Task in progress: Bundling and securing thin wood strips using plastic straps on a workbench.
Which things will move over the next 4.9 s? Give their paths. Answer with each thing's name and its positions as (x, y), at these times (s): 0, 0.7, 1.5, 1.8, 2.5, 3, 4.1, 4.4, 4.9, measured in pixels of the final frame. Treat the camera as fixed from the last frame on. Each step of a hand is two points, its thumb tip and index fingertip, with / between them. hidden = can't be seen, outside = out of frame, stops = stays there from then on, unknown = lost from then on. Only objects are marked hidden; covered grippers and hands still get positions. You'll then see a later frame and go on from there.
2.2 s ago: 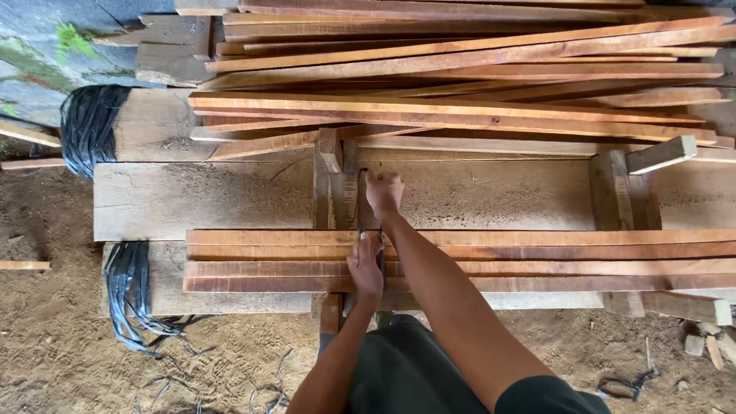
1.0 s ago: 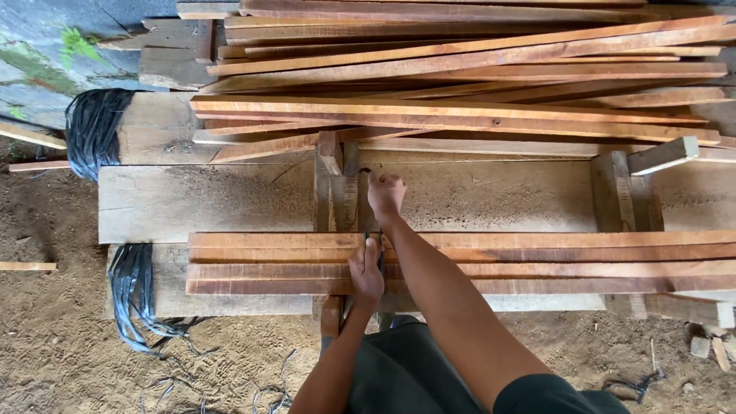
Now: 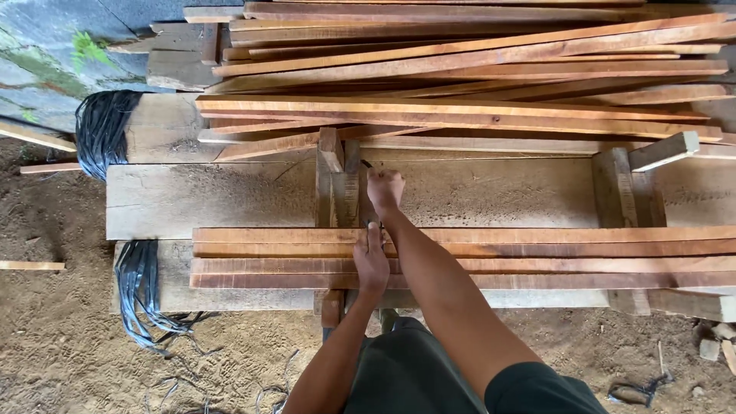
bundle of thin wood strips: (485, 258) (468, 251) (490, 257) stops
black plastic strap: (377, 228) (371, 224) (380, 235) (382, 235) (383, 241) (385, 237) (388, 231) (387, 229) (386, 224)
left hand: (367, 222)/(380, 246) (365, 218)/(380, 244) (372, 190)/(374, 206) (372, 196)/(366, 205) (378, 228)/(370, 233) (383, 212)/(385, 221) (389, 220)/(387, 217) stops
right hand: (372, 174)/(371, 188) (373, 176)/(373, 190) (408, 213)/(408, 225) (386, 241)/(382, 235) (389, 247)/(379, 221) (395, 246)/(384, 231) (375, 178)/(371, 165) (386, 209)/(394, 199) (386, 229)/(382, 212)

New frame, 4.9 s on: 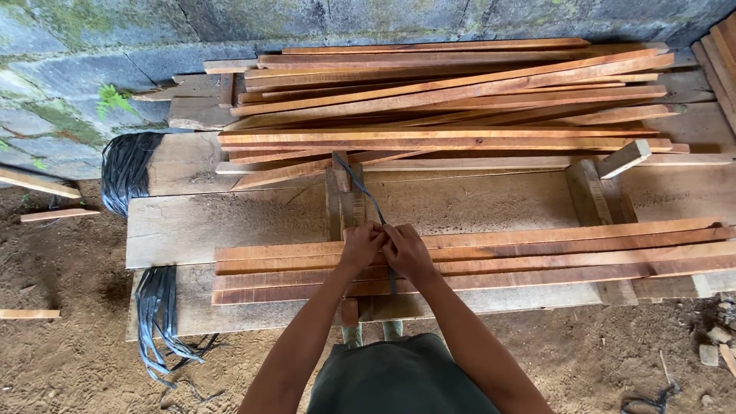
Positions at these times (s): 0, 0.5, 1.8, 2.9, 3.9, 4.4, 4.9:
left hand: (386, 234)/(383, 233) (382, 239)/(374, 234) (384, 242)/(370, 240) (383, 241)/(379, 241) (379, 248)/(379, 244) (387, 245)/(380, 252) (332, 226)/(331, 229)
right hand: (387, 242)/(382, 227) (393, 243)/(388, 236) (388, 237)/(394, 238) (391, 233)/(388, 228) (383, 221)/(389, 218) (382, 218)/(382, 210) (402, 212)/(417, 220)

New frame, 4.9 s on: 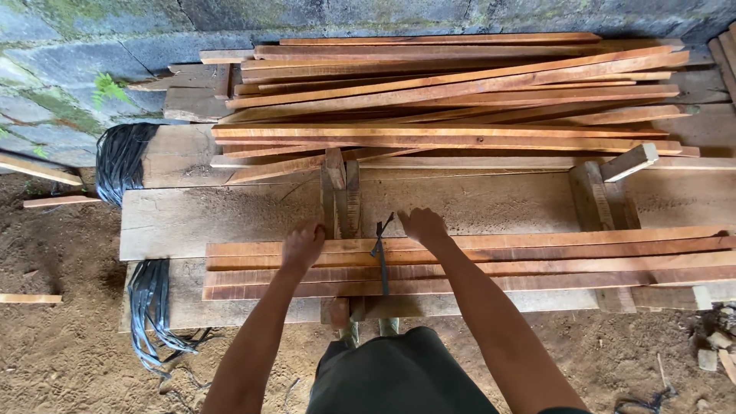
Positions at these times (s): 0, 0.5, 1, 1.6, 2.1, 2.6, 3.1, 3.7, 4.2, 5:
bundle of thin wood strips: (481, 263) (478, 262) (481, 264) (484, 272) (477, 273) (494, 265) (490, 265) (493, 260) (493, 254) (514, 268)
black plastic strap: hidden hidden hidden hidden hidden hidden hidden (163, 313) (195, 279) (435, 313)
left hand: (326, 226)/(324, 229) (321, 228)/(315, 236) (279, 244)/(280, 243) (283, 259)/(273, 237) (261, 293)/(253, 263) (223, 283)/(222, 278) (191, 288)/(188, 287) (163, 292)/(164, 291) (208, 319)/(209, 318) (442, 356)/(440, 338)
right hand: (397, 212)/(413, 221) (395, 216)/(407, 229) (398, 235)/(411, 239) (396, 245)/(418, 228) (384, 243)/(399, 240) (325, 273)/(353, 274) (320, 277)/(348, 277) (319, 278)/(344, 277) (312, 280)/(333, 276) (454, 319)/(446, 313)

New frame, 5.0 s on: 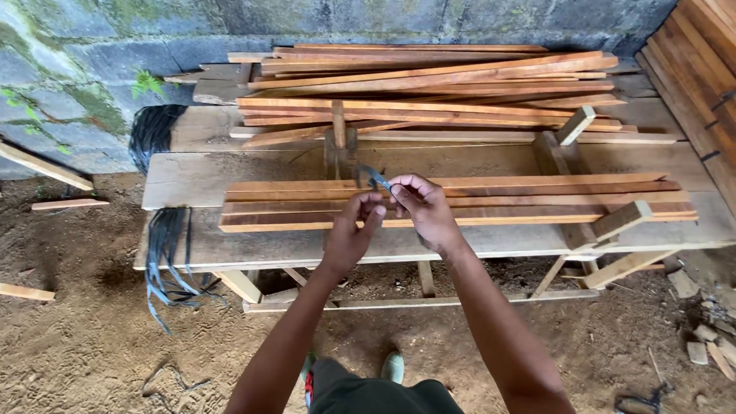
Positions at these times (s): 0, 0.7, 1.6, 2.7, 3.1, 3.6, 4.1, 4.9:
black plastic strap: (377, 179) (411, 152) (493, 131) (558, 141) (523, 170) (517, 177) (514, 174) (517, 188)
left hand: (382, 209)/(381, 199) (391, 146)/(398, 144) (433, 125)/(438, 127) (498, 169)/(488, 171) (511, 191)/(492, 183) (511, 190)/(494, 183) (520, 199)/(512, 190) (506, 237)/(494, 237)
right hand: (393, 189)/(387, 186) (453, 170)/(446, 162) (591, 148)/(585, 139) (572, 146)/(574, 149) (522, 165)/(521, 171) (517, 171)/(515, 183) (516, 180)/(513, 181) (521, 185)/(515, 188)

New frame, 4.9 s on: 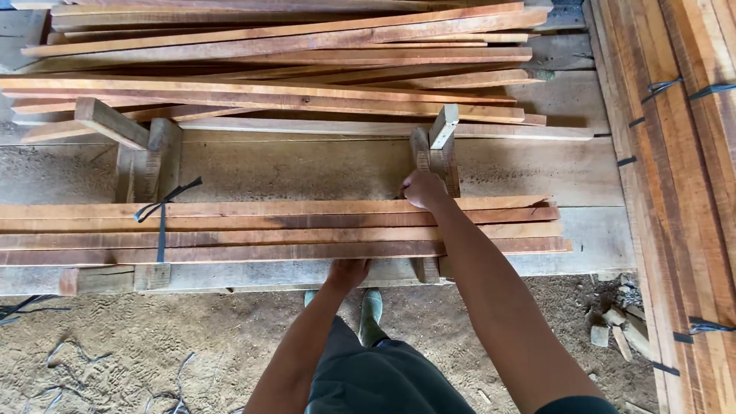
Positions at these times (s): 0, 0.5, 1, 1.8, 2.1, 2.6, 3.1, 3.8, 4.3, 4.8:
black plastic strap: (404, 193) (403, 193) (401, 192) (407, 280) (401, 285) (392, 247) (397, 223) (398, 210) stops
left hand: (378, 255)/(367, 252) (375, 247)/(362, 251) (372, 270)/(376, 268) (400, 306)/(405, 290) (396, 305)/(403, 287) (398, 254)/(399, 246) (398, 202)/(399, 198) (399, 191)/(393, 187) (404, 186)/(398, 183) (407, 193)/(402, 184)
right hand: (407, 191)/(403, 192) (407, 194)/(403, 194) (403, 190)/(402, 187) (431, 263)/(432, 256) (427, 266)/(426, 259) (419, 209)/(415, 198) (410, 200)/(410, 194) (414, 181)/(414, 173) stops

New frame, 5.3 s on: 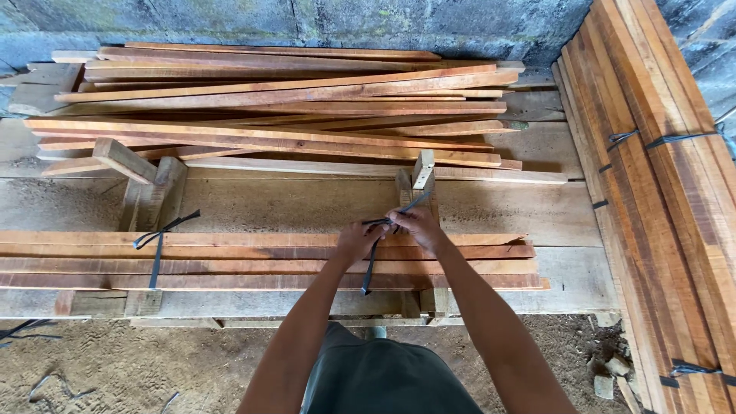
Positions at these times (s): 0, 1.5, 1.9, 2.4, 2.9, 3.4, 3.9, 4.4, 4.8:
black plastic strap: (375, 244) (384, 241) (387, 236) (388, 235) (388, 238) (390, 238) (388, 243) (389, 239) (391, 248)
left hand: (384, 226)/(381, 224) (376, 214)/(378, 219) (372, 217)/(374, 222) (377, 222)/(376, 224) (376, 221)/(377, 219) (382, 220)/(383, 216) (376, 240)/(378, 239) (377, 206)/(389, 219) (376, 226)/(383, 244)
right hand: (390, 217)/(388, 215) (394, 228)/(390, 222) (400, 215)/(401, 214) (392, 217)/(395, 211) (393, 219)/(398, 213) (393, 224)/(400, 219) (398, 215)/(398, 214) (387, 198)/(387, 206) (393, 208)/(395, 200)

